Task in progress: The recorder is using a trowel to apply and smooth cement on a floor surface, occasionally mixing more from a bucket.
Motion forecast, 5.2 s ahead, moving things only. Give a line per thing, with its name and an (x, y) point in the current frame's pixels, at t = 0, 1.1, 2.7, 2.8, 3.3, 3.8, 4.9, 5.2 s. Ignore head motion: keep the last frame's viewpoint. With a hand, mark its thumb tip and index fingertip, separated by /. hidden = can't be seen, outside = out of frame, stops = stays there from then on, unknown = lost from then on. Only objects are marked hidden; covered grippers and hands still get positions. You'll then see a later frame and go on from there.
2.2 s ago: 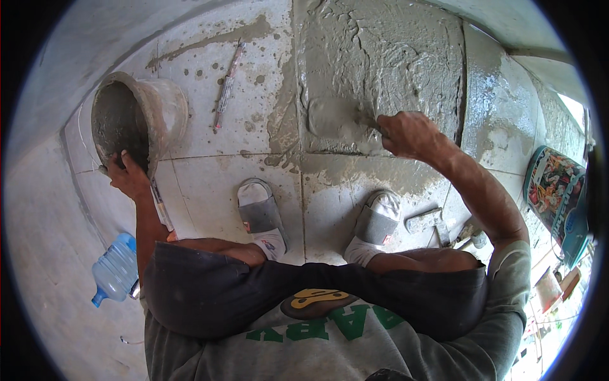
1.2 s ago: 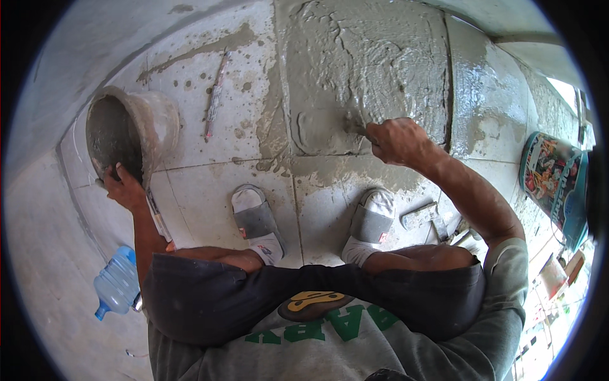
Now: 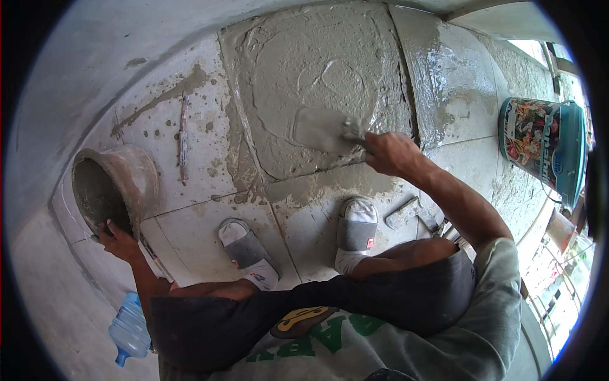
steel trowel with wooden handle: (343, 133) (334, 119) (357, 85) (347, 91) (352, 94) (352, 94) (355, 89) (374, 80)
right hand: (370, 150)/(372, 146) (356, 138)/(362, 135) (362, 103)/(370, 108) (362, 90)/(371, 95) (398, 39)/(391, 32) (394, 34)/(389, 31) (357, 118)/(370, 106) (387, 108)/(392, 101)

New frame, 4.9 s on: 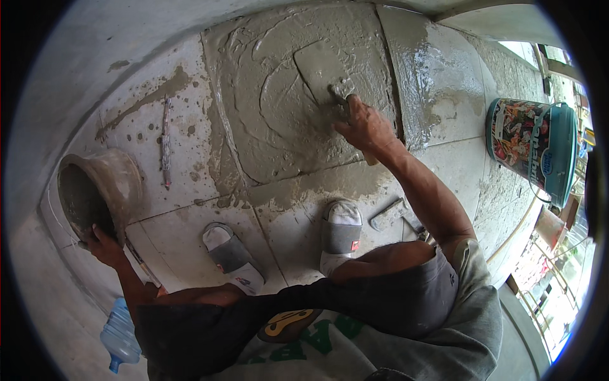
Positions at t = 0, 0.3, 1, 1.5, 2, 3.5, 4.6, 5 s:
steel trowel with wooden handle: (336, 90) (356, 81) (304, 78) (281, 69) (276, 70) (280, 108) (327, 135) (312, 94)
right hand: (337, 120)/(351, 108) (369, 109)/(374, 102) (336, 95)/(329, 91) (317, 70)/(297, 65) (311, 64)/(290, 63) (313, 110)/(302, 110) (362, 148)/(356, 143) (346, 116)/(341, 111)

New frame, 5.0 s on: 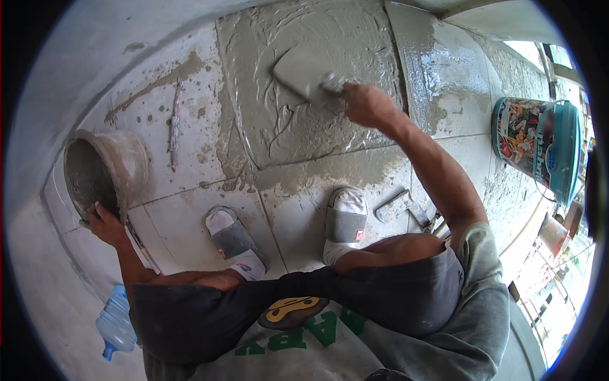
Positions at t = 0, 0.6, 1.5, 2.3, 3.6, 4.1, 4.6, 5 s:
steel trowel with wooden handle: (325, 84) (350, 111) (347, 110) (295, 97) (355, 112) (399, 127) (397, 108) (388, 109)
right hand: (359, 105)/(354, 101) (379, 136)/(377, 126) (366, 137)/(366, 130) (332, 109)/(324, 102) (383, 118)/(376, 119) (423, 133)/(419, 133) (415, 128)/(415, 122) (408, 133)/(406, 127)

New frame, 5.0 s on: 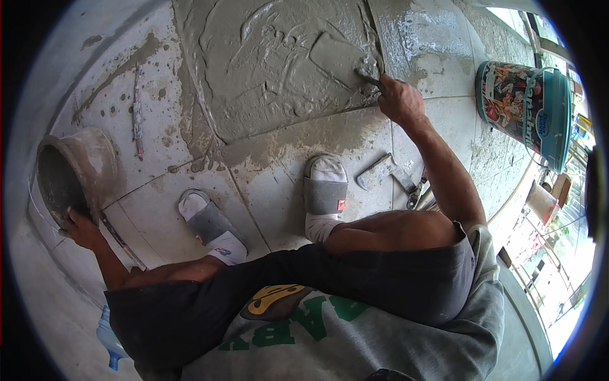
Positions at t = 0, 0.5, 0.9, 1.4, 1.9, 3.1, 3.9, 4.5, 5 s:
steel trowel with wooden handle: (358, 70) (349, 38) (353, 45) stops
left hand: (69, 207)/(68, 211) (70, 207)/(68, 210) (69, 209)/(67, 211) (69, 209)/(69, 212) (69, 209)/(68, 212) (70, 210)/(68, 213) (73, 214)/(67, 212) (73, 204)/(61, 211) (84, 126)/(76, 125)
right hand: (382, 95)/(380, 89) (376, 57)/(374, 49) (325, 124)/(319, 105) (324, 126)/(317, 103) (341, 120)/(340, 99) (323, 103)/(324, 98) (336, 77)/(340, 74) (328, 120)/(333, 115) (538, 267)/(553, 269)

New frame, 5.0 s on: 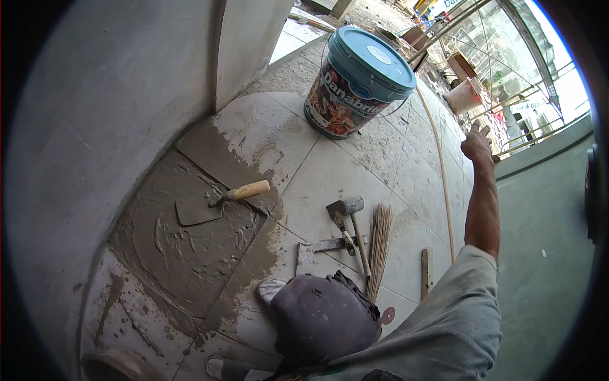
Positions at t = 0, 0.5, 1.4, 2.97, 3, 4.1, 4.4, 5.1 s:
steel trowel with wooden handle: (218, 201) (218, 201) (210, 210) (168, 257) (164, 256) (172, 250) (193, 287) (179, 269)
left hand: (108, 361)/(101, 363) outside stops
right hand: (465, 143)/(476, 122) (269, 228)/(262, 217) (230, 222)/(233, 212) (191, 254)/(187, 250) (185, 250)/(181, 246) (191, 243)/(187, 240) (206, 272)/(203, 271) (198, 253)/(191, 252)

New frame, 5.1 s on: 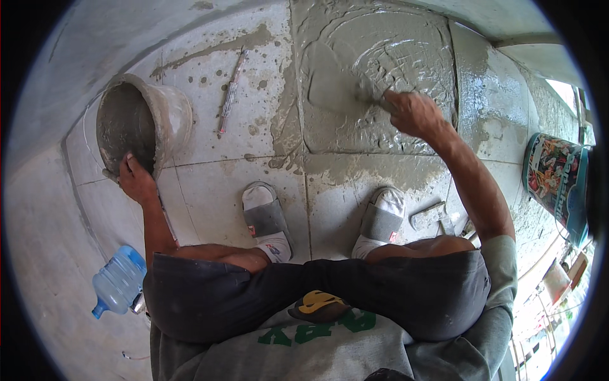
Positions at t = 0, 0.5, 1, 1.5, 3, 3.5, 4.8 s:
steel trowel with wooden handle: (357, 93) (408, 78) (407, 69) (378, 100) (413, 138) (413, 134) (441, 125)
right hand: (399, 110)/(393, 102) (428, 102)/(429, 96) (431, 95)/(431, 88) (411, 122)/(407, 115) (417, 169)/(426, 164) (413, 170)/(421, 162) (443, 152)/(447, 151)

